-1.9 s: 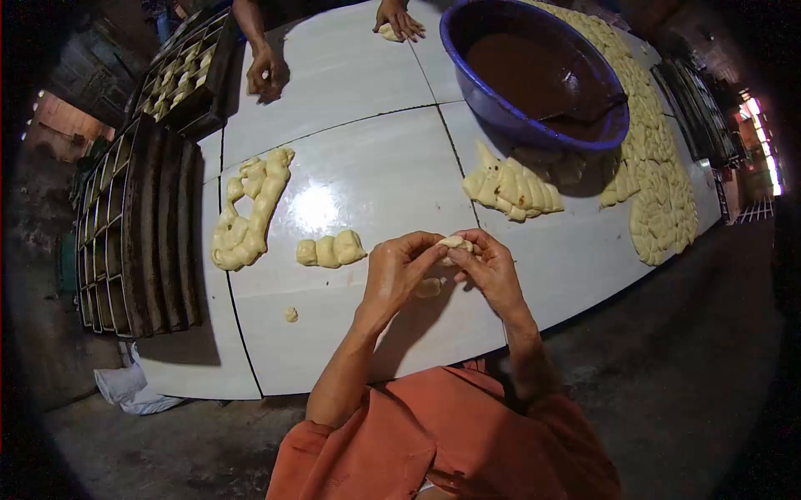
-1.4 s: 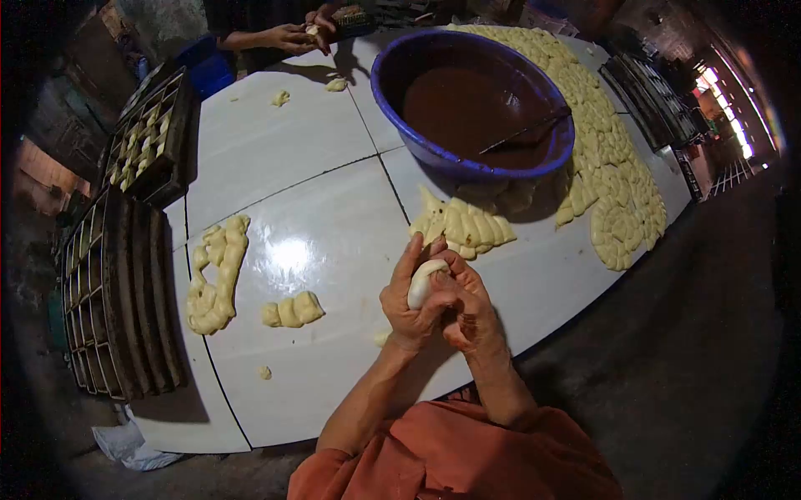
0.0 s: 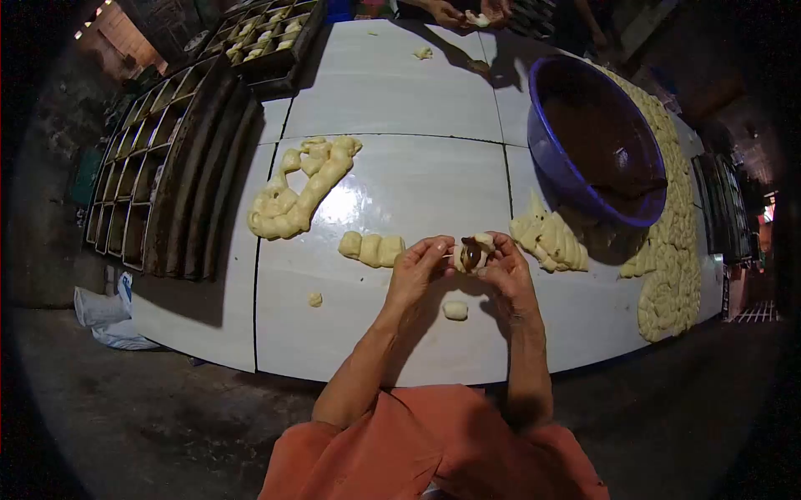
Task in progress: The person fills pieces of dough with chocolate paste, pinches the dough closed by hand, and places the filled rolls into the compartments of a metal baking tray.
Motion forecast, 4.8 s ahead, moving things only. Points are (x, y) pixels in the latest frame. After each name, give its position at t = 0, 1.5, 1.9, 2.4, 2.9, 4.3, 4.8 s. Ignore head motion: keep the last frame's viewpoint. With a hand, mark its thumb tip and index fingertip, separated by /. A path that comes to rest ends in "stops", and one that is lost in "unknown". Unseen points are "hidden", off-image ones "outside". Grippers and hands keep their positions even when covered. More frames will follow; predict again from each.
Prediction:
pale dough piece: (471, 254) (458, 272) (457, 279) (455, 291) stops
pale dough piece: (392, 251) (392, 251) (392, 251) (392, 251) (448, 247) (587, 176) (588, 204)
left hand: (442, 242)/(450, 244) (458, 267)/(464, 259) (462, 276)/(464, 273) (386, 262)/(376, 239) (367, 256)/(369, 235) (525, 248)/(521, 231) (558, 222)/(560, 224)
right hand: (481, 268)/(482, 236) (463, 276)/(469, 262) (464, 272)/(474, 264) (459, 281)/(470, 260) (444, 253)/(448, 234) (588, 174)/(590, 175) (606, 177)/(599, 180)

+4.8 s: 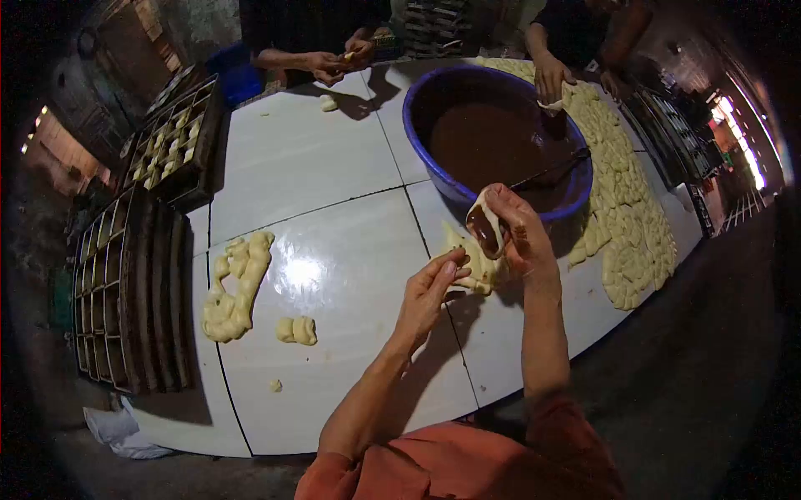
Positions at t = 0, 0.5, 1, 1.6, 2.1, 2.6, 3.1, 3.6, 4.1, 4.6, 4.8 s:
filled dough roll: (397, 363) (397, 363) (397, 363) (397, 363) (397, 363) (346, 368) (115, 379) (127, 378) stops
pale dough piece: (398, 344) (398, 344) (398, 344) (398, 344) (398, 344) (349, 352) (113, 366) (124, 365) stops
pale dough piece: (486, 225) (398, 286) (384, 300) (394, 318) (393, 334) (338, 347) (105, 357) (123, 351) stops
pale dough piece: (304, 331) (304, 331) (304, 331) (304, 331) (304, 331) (304, 331) (304, 331) (304, 331) (308, 335) (397, 335) (407, 343)
left hand: (452, 260)/(464, 256) (389, 287)/(390, 276) (373, 285)/(377, 278) (387, 312)/(389, 310) (405, 383)/(362, 344) (352, 369)/(309, 339) (117, 376)/(84, 357) (123, 377)/(106, 358) (250, 367)/(233, 340) (340, 352)/(320, 320) (392, 349)/(389, 332)
right hand: (493, 192)/(488, 197) (399, 301)/(401, 274) (389, 320)/(383, 291) (393, 306)/(396, 296) (404, 330)/(398, 321) (342, 344)/(337, 339) (101, 352)/(104, 345) (131, 319)/(129, 304) (294, 344)/(302, 332) (391, 351)/(399, 315) (406, 346)/(402, 327)

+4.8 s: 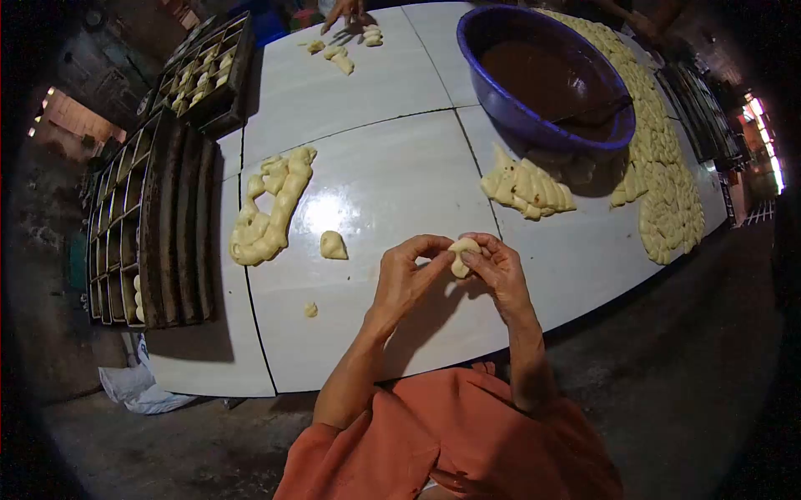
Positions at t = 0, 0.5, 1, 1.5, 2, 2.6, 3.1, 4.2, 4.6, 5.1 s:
pale dough piece: (463, 256) (516, 220) (539, 118) (516, 161) (412, 211) (392, 230) (392, 266) (401, 274) stops
pale dough piece: (333, 245) (333, 245) (333, 245) (333, 245) (333, 245) (333, 245) (333, 245) (450, 219) (552, 127) (548, 105)
left hand: (453, 258)/(447, 242) (546, 237)/(520, 177) (468, 213)/(463, 202) (487, 170)/(501, 171) (403, 219)/(406, 211) (379, 236)/(384, 225) (379, 258)/(385, 257) (446, 218)/(426, 173) (513, 214)/(479, 170) (465, 216)/(461, 205)
right hand: (466, 255)/(460, 238) (538, 207)/(530, 196) (538, 117)/(538, 115) (524, 121)/(520, 122) (415, 232)/(412, 212) (391, 242)/(392, 228) (381, 263)/(384, 249) (451, 217)/(449, 203) (572, 104)/(566, 106) (541, 80)/(541, 88)

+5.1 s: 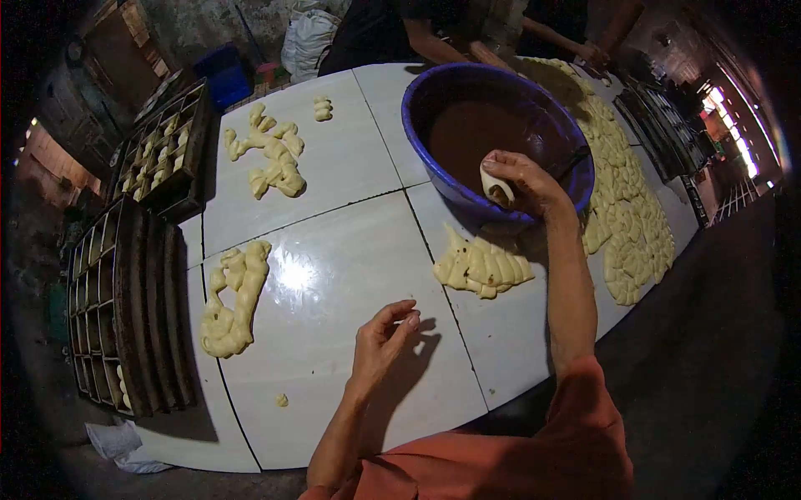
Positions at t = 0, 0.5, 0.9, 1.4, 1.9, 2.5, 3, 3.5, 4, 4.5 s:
pale dough piece: (497, 186) (388, 293) (348, 311) (350, 330) (357, 352) stops
pale dough piece: hidden hidden hidden hidden hidden hidden hidden (530, 296) (398, 325) (390, 333)
pale dough piece: hidden hidden hidden hidden hidden hidden hidden (502, 302) (297, 336) (297, 336)
pale dough piece: hidden hidden hidden hidden hidden hidden hidden (487, 306) (284, 346) (284, 346)
left hand: (414, 319)/(411, 304) (361, 305)/(370, 297) (339, 322)/(338, 309) (332, 341)/(336, 328) (340, 347)/(349, 340) (357, 357)/(346, 332) (534, 281)/(525, 262) (515, 314)/(507, 293) (330, 365)/(280, 332) (365, 333)/(364, 316)
right hand: (487, 163)/(488, 171) (392, 299)/(388, 273) (349, 328)/(344, 320) (343, 340)/(343, 322) (351, 360)/(350, 350) (465, 315)/(465, 306) (543, 246)/(548, 243) (521, 306)/(518, 288) (389, 332)/(388, 310) (390, 338)/(392, 325)

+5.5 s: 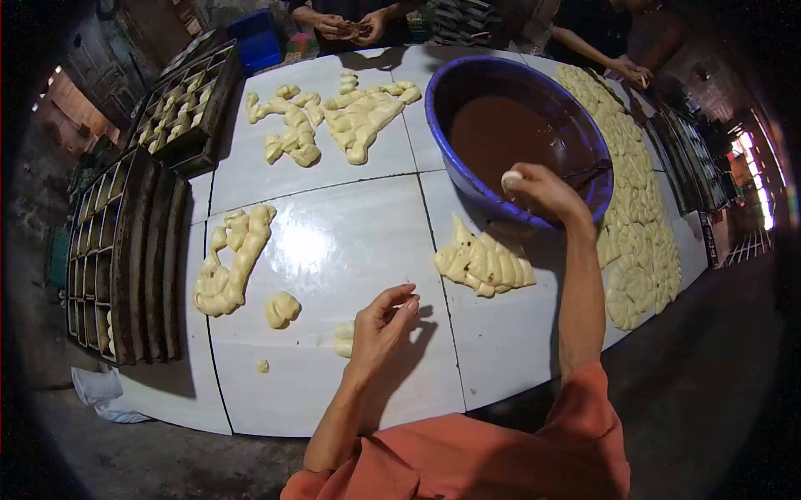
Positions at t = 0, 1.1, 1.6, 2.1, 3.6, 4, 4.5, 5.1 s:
pale dough piece: (344, 347) hidden hidden hidden (82, 345) (97, 341) stops
pale dough piece: (344, 331) hidden hidden hidden (79, 332) (97, 329) stops
pale dough piece: (512, 181) (356, 296) (349, 315) (345, 324) (75, 321) (97, 316) stops
pale dough piece: (289, 306) (289, 306) (289, 306) (289, 306) hidden hidden (285, 312) (392, 318)
left hand: (414, 302)/(411, 288) (346, 295)/(355, 289) (340, 309)/(345, 301) (341, 323)/(348, 315) (84, 337)/(74, 327) (101, 332)/(90, 319) (211, 354)/(195, 330) (348, 339)/(338, 316)
right hand: (509, 187)/(507, 188) (355, 308)/(355, 305) (353, 335)/(343, 311) (344, 312)/(358, 308) (74, 319)/(77, 312) (78, 308)/(78, 294) (278, 315)/(281, 297) (387, 323)/(399, 297)

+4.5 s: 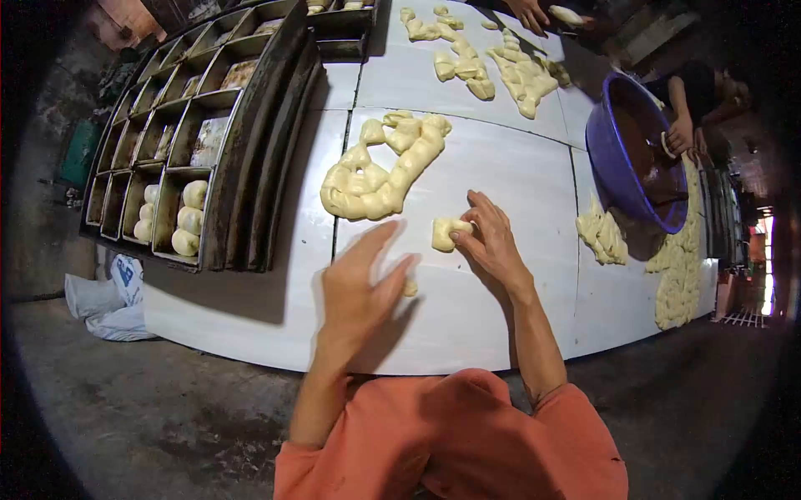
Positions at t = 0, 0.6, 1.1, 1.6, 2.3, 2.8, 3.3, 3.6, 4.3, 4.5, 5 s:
pale dough piece: (461, 231) (573, 257) (607, 261) (660, 200) (620, 225) (525, 237) (500, 248) (501, 261) (497, 288) stops
pale dough piece: (443, 235) (443, 235) (443, 235) (443, 235) (443, 235) (443, 235) (443, 235) (443, 235) (451, 231) (491, 252) (583, 260)
left hand: (410, 263)/(394, 227) (546, 269)/(531, 246) (624, 256)/(613, 224) (615, 255)/(606, 233) (613, 229)/(613, 228) (527, 241)/(519, 230) (510, 242)/(506, 232) (501, 260)/(507, 248) (463, 235)/(451, 226) (495, 257)/(491, 247) (615, 273)/(591, 219)
right hand: (460, 233)/(467, 215) (583, 260)/(584, 242) (609, 265)/(615, 252) (671, 195)/(666, 190) (643, 206)/(636, 205) (531, 257)/(540, 231) (504, 271)/(509, 249) (512, 260)/(518, 247) (511, 273)/(514, 257) (509, 258)/(501, 237) (602, 259)/(600, 242)

